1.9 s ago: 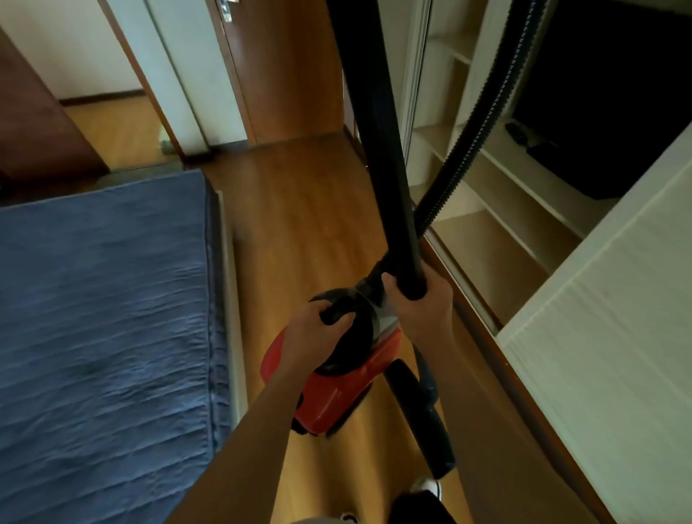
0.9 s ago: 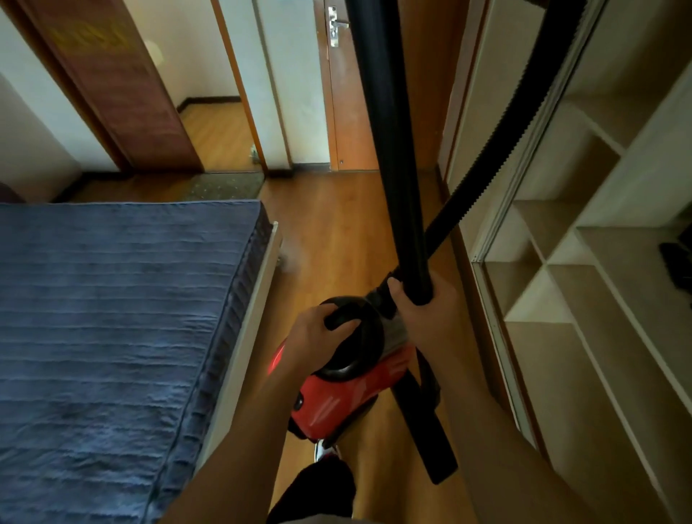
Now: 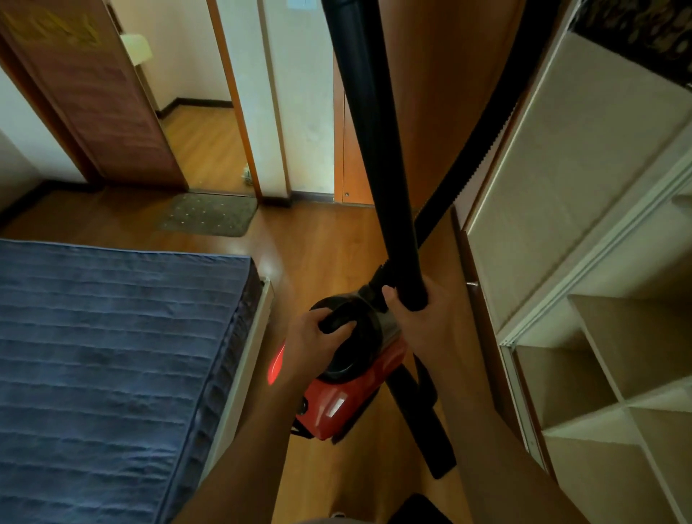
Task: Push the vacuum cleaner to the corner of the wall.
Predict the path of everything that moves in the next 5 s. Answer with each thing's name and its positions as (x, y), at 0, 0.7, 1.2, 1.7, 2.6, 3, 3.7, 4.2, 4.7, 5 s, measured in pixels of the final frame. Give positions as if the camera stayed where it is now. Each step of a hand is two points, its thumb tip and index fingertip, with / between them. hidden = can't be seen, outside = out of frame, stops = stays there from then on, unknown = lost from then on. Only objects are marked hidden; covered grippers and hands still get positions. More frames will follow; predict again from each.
red and black vacuum cleaner: (341, 367) (349, 207) (343, 171) (306, 132) (225, 102) (195, 92) (116, 97) (49, 89) outside outside
black power plug with cord: hidden (328, 241) (332, 204) (292, 149) (233, 116) (212, 104) hidden hidden hidden hidden
left hand: (353, 323)/(350, 330) (348, 194)/(346, 194) (337, 165)/(335, 165) (306, 128)/(304, 126) (217, 103)/(216, 106) (182, 95)/(184, 94) (103, 99)/(105, 100) (38, 88)/(37, 86) outside outside
right hand: (385, 290)/(391, 293) (374, 161)/(383, 160) (359, 133)/(367, 126) (314, 103)/(318, 100) (218, 69)/(223, 69) (182, 66)/(189, 62) (97, 71)/(104, 64) (34, 65)/(39, 61) outside outside

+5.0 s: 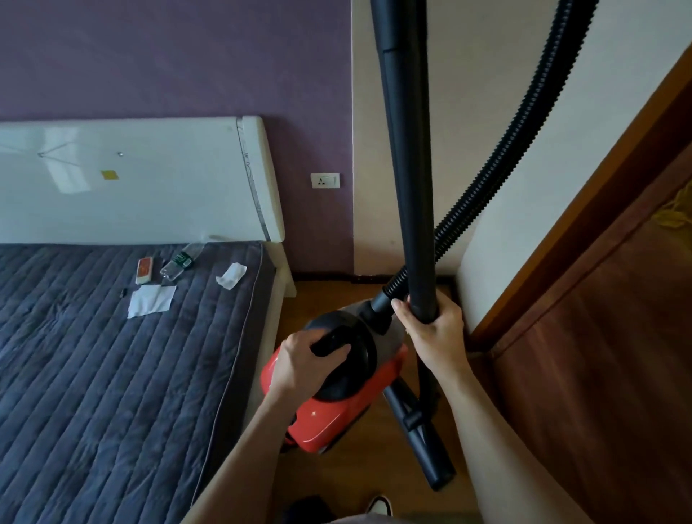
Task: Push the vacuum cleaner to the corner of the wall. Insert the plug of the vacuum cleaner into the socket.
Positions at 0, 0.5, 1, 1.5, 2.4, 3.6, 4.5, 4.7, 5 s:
red and black vacuum cleaner: (337, 378) (341, 302) (337, 244) (349, 238) (374, 294) (389, 299) stops
black power plug with cord: hidden (292, 367) hidden hidden (342, 306) hidden (341, 323) stops
left hand: (345, 348)/(332, 363) (348, 260)/(341, 264) (345, 208)/(341, 210) (359, 202)/(355, 203) (385, 275)/(384, 273) (405, 281)/(403, 281) (388, 285)/(386, 276) (372, 288)/(370, 279) (364, 292)/(362, 284)
right hand: (396, 302)/(407, 308) (379, 222)/(384, 222) (374, 169)/(381, 170) (394, 171)/(399, 171) (416, 249)/(419, 250) (436, 254)/(440, 255) (405, 281)/(412, 277) (388, 286)/(392, 279) (383, 294)/(383, 283)

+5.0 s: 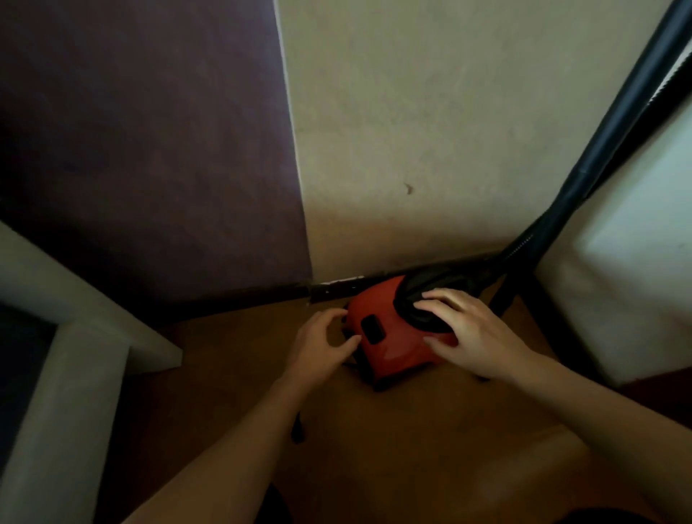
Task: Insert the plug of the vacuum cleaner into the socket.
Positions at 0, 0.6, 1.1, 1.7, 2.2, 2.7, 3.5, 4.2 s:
black power plug with cord: (298, 432) (298, 432) (298, 432) (304, 470) (304, 474) (319, 470) (319, 464) hidden
left hand: (359, 338)/(348, 314) (348, 349)/(332, 328) (359, 368)/(347, 369) (320, 362)/(322, 363) (343, 336)/(344, 319) (361, 367)/(356, 378) (345, 361)/(349, 360) (345, 370)/(332, 348)
right hand: (423, 340)/(415, 305) (407, 329)/(399, 297) (392, 318)/(396, 302) (396, 316)/(396, 299) (394, 313)/(400, 302) stops

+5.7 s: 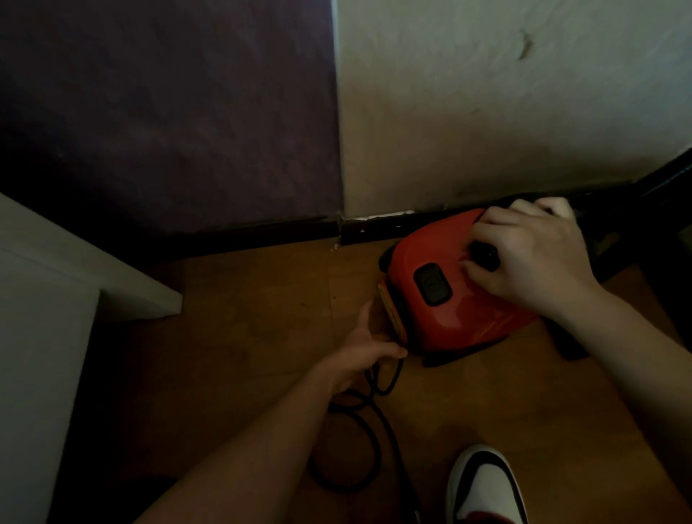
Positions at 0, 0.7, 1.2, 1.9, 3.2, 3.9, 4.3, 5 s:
red and black vacuum cleaner: (465, 279) (466, 277) (466, 277) (465, 276) (482, 281) stops
black power plug with cord: (411, 506) (410, 500) (410, 503) (411, 506) (410, 513) (410, 513) (411, 511) (398, 404)
left hand: (408, 360)/(372, 298) (388, 304)/(360, 272) (406, 349)/(398, 347) (403, 356)/(381, 309) (310, 385)/(303, 424) (393, 497)/(404, 435) (383, 501)/(403, 464) (380, 412)/(382, 410)
right hand: (470, 260)/(481, 245) (470, 259)/(483, 245) (469, 260)/(481, 247) (468, 259)/(481, 245) (363, 456)/(366, 455) (425, 504)/(420, 475) (429, 508)/(409, 470) (413, 455)/(402, 405)

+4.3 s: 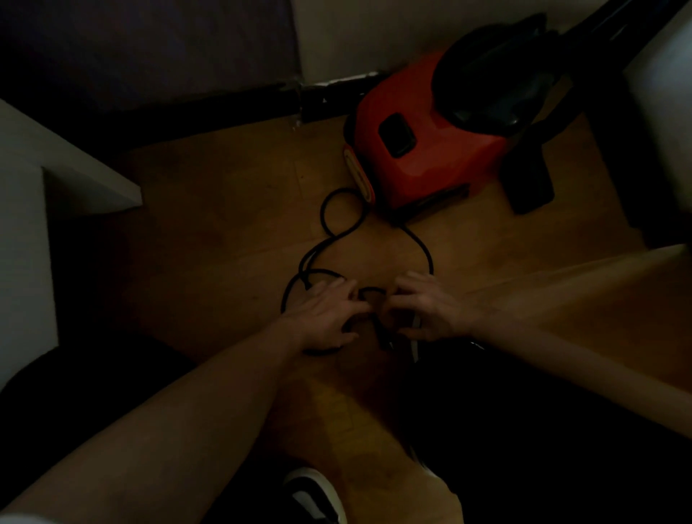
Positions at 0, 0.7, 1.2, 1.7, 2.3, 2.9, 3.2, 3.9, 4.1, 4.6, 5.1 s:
black power plug with cord: (384, 335) (369, 243) outside hidden hidden hidden hidden hidden hidden hidden hidden
left hand: (361, 334)/(377, 307) (353, 257)/(355, 255) outside unknown
right hand: (399, 336)/(381, 309) (383, 273)/(372, 242) outside unknown

